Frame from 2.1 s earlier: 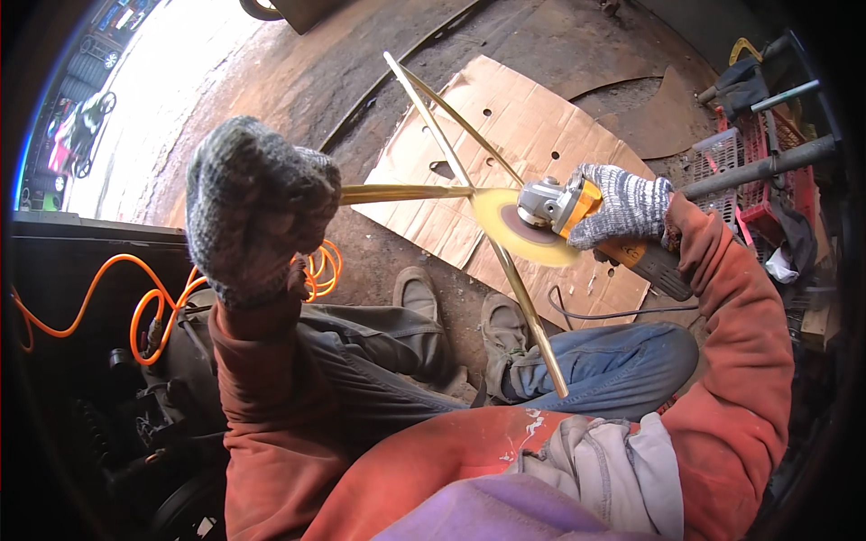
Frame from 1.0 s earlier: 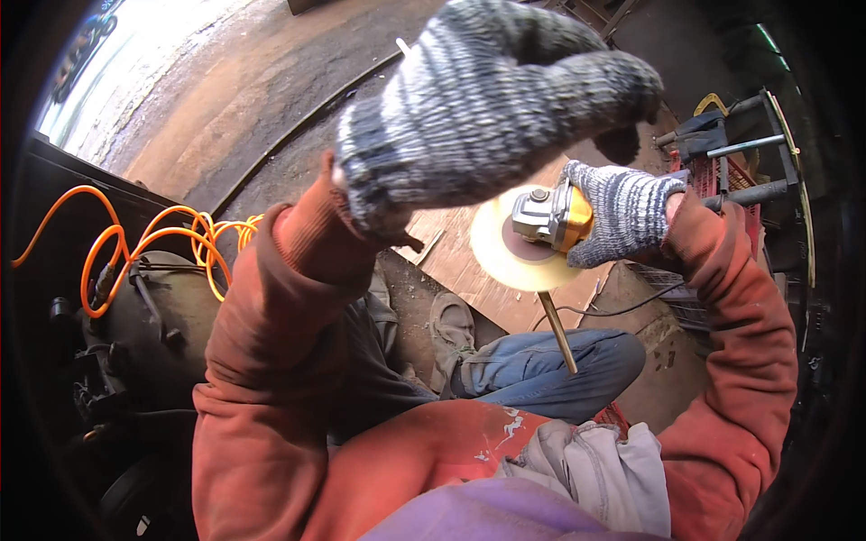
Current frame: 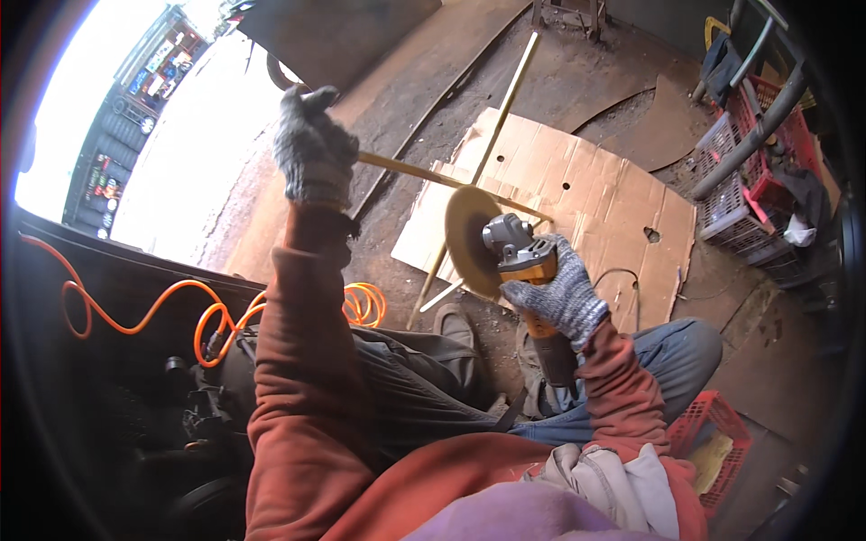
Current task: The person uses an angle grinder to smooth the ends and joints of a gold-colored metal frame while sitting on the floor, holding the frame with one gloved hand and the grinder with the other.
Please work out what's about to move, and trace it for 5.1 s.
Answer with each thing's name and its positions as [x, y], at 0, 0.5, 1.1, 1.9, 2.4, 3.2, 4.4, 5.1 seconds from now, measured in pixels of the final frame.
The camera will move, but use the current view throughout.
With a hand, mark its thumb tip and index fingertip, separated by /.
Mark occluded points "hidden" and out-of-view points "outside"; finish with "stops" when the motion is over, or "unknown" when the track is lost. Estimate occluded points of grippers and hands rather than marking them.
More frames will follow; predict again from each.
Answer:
gold metal tube frame: [470, 187] [468, 200] [460, 202] [482, 208] [510, 202] [501, 155] [568, 170] [559, 176]
yellow angle grinder: [528, 270] [485, 275] [503, 272] [481, 288] [494, 282] [496, 282] [499, 254] [498, 256]
left hand: [292, 91]/[331, 94] [260, 145]/[295, 138] [255, 148]/[291, 137] [260, 145]/[300, 134] [290, 97]/[337, 108] outside/[362, 3] [416, 55]/[448, 72] [395, 98]/[425, 99]
right hand: [504, 290]/[528, 251] [464, 287]/[489, 256] [484, 277]/[506, 259] [455, 297]/[481, 266] [468, 288]/[493, 259] [467, 292]/[492, 255] [504, 238]/[480, 234] [481, 252]/[489, 233]

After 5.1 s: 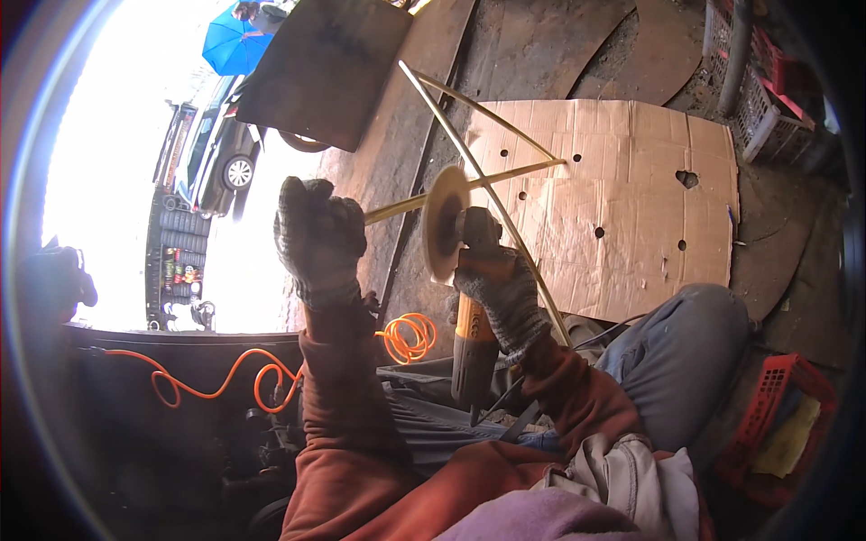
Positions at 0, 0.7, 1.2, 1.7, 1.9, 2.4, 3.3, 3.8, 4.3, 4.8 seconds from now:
gold metal tube frame: [484, 181] [488, 178] [486, 178] [481, 180] [465, 183] [476, 193] [433, 213] [471, 299] [459, 295] [443, 306]
yellow angle grinder: [478, 275] [476, 276] [488, 267] [485, 274] [485, 283] [513, 275] [720, 310] [712, 237] [628, 215] [608, 265]
left hand: [286, 200]/[305, 189] [283, 194]/[292, 176] [287, 197]/[301, 190] [296, 184]/[325, 183] [303, 164]/[343, 170] [324, 172]/[355, 184] [219, 155]/[240, 149] [209, 210]/[245, 178] [234, 251]/[282, 227] [221, 289]/[283, 251]
right hand: [457, 276]/[463, 254] [453, 282]/[459, 265] [466, 269]/[480, 248] [469, 276]/[476, 262] [480, 266]/[480, 254] [509, 251]/[506, 238] [747, 238]/[693, 227] [720, 167]/[680, 169] [658, 249]/[613, 229] [655, 271]/[600, 236]

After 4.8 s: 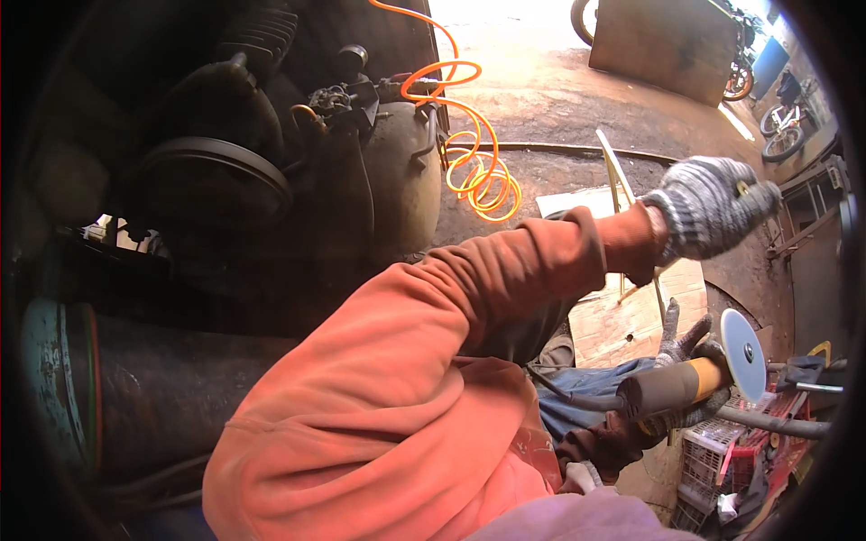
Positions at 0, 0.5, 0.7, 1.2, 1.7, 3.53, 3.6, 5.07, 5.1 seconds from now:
gold metal tube frame: [656, 277] [639, 305] [637, 291] [637, 291] [637, 291] [657, 271] [660, 274] [648, 226] [649, 227]
yellow angle grinder: [704, 375] [698, 379] [697, 382] [694, 378] [692, 379] [679, 374] [684, 380] [636, 278] [633, 278]
left hand: [774, 201]/[749, 207] [677, 294]/[682, 255] [604, 213]/[616, 171] [389, 60]/[394, 50] [384, 54]/[382, 45] [734, 159]/[741, 192] [743, 145]/[748, 171] [672, 101]/[679, 90] [673, 102]/[678, 92]
right hand: [712, 400]/[717, 365] [718, 400]/[728, 358] [716, 393]/[725, 352] [717, 390]/[724, 353] [714, 393]/[720, 359] [710, 390]/[704, 356] [711, 394]/[704, 359] [633, 273]/[636, 264] [631, 272]/[633, 263]

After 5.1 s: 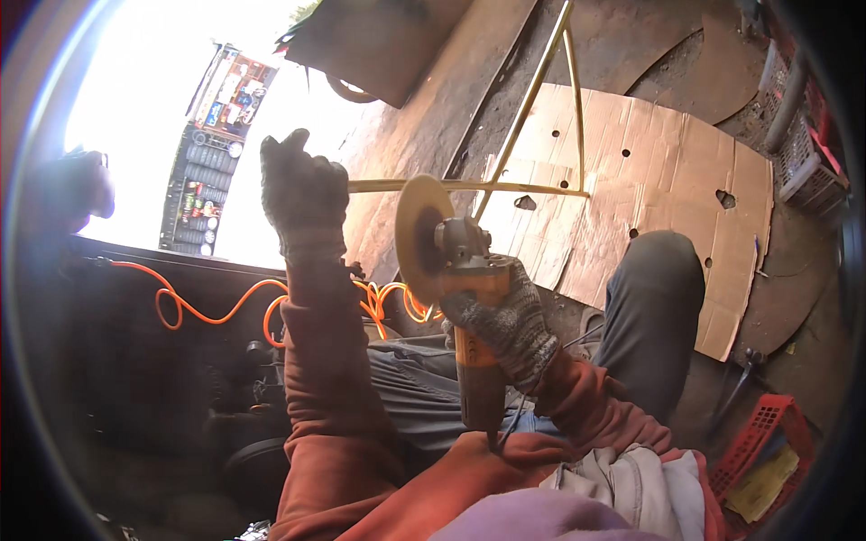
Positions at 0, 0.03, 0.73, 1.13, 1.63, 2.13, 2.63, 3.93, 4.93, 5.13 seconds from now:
yellow angle grinder: [474, 287] [474, 289] [463, 302] [489, 287] [480, 296] [467, 299] [485, 284] [483, 259] [472, 250] [438, 261]
left hand: [326, 148]/[319, 133] [325, 150]/[319, 137] [274, 178]/[304, 164] [279, 180]/[300, 170] [280, 185]/[297, 169] [289, 189]/[317, 177] [287, 174]/[314, 164] [298, 121]/[322, 122] [318, 113]/[341, 113] [309, 128]/[329, 122]
right hand: [452, 301]/[467, 273] [451, 301]/[467, 273] [442, 316]/[463, 280] [466, 294]/[487, 271] [460, 304]/[480, 276] [447, 309]/[467, 277] [471, 285]/[484, 262] [462, 264]/[482, 240] [452, 247]/[470, 234] [420, 259]/[441, 238]

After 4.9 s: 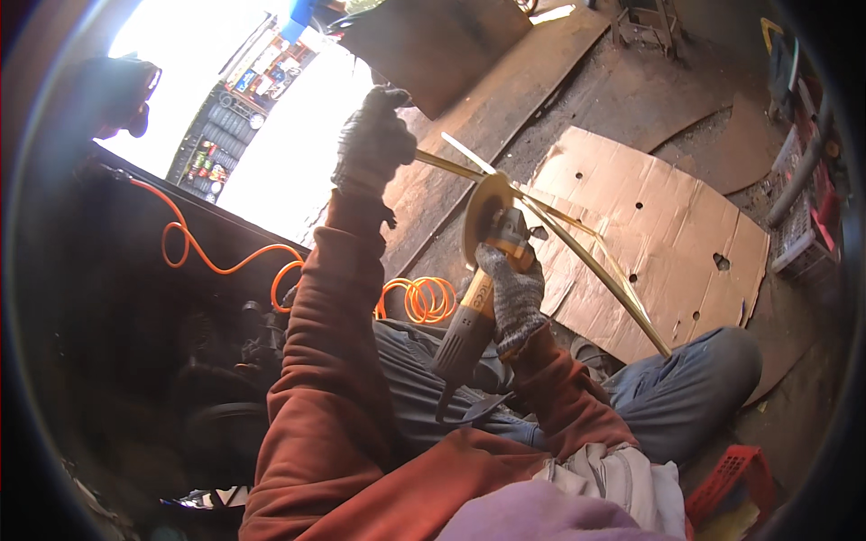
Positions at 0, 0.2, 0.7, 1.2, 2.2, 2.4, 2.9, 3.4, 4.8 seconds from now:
gold metal tube frame: [516, 193] [512, 196] [520, 203] [531, 195] [529, 204] [544, 200] [553, 200] [533, 187] [555, 153]
yellow angle grinder: [497, 257] [466, 259] [467, 256] [479, 259] [473, 276] [497, 275] [503, 279] [496, 285] [529, 272]
left hand: [389, 98]/[409, 104] [378, 108]/[396, 109] [373, 120]/[385, 109] [386, 110]/[399, 101] [366, 103]/[396, 98] [372, 91]/[403, 91] [389, 70]/[408, 77] [393, 41]/[417, 53] [474, 4]/[487, 16]
right hand: [481, 250]/[496, 243] [452, 253]/[472, 240] [451, 251]/[471, 236] [461, 255]/[471, 246] [452, 273]/[456, 265] [472, 270]/[479, 261] [480, 277]/[489, 262] [483, 278]/[489, 270] [526, 267]/[532, 254]

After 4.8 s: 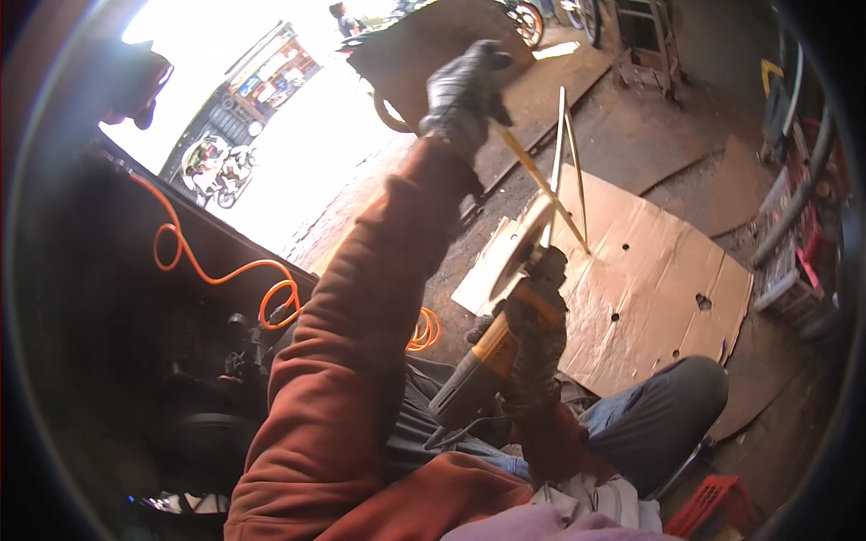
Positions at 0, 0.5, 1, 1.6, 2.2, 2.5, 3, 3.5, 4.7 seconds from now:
gold metal tube frame: [555, 199] [560, 222] [543, 223] [539, 225] [538, 227] [536, 228] [546, 223] [551, 227] [555, 227]
yellow angle grinder: [521, 311] [495, 301] [505, 294] [487, 298] [475, 300] [493, 298] [486, 299] [487, 299] [482, 305]
left hand: [494, 46]/[505, 59] [432, 113]/[452, 120] [422, 140]/[416, 132] [395, 135]/[407, 134] [396, 143]/[407, 141] [394, 140]/[406, 140] [418, 139]/[437, 143] stops
right hand: [518, 306]/[525, 294] [472, 303]/[481, 288] [490, 286]/[493, 285] [463, 295]/[474, 286] [452, 299]/[460, 289] [478, 291]/[480, 290] [467, 298]/[471, 287] [464, 295]/[466, 289] [457, 308]/[466, 290]

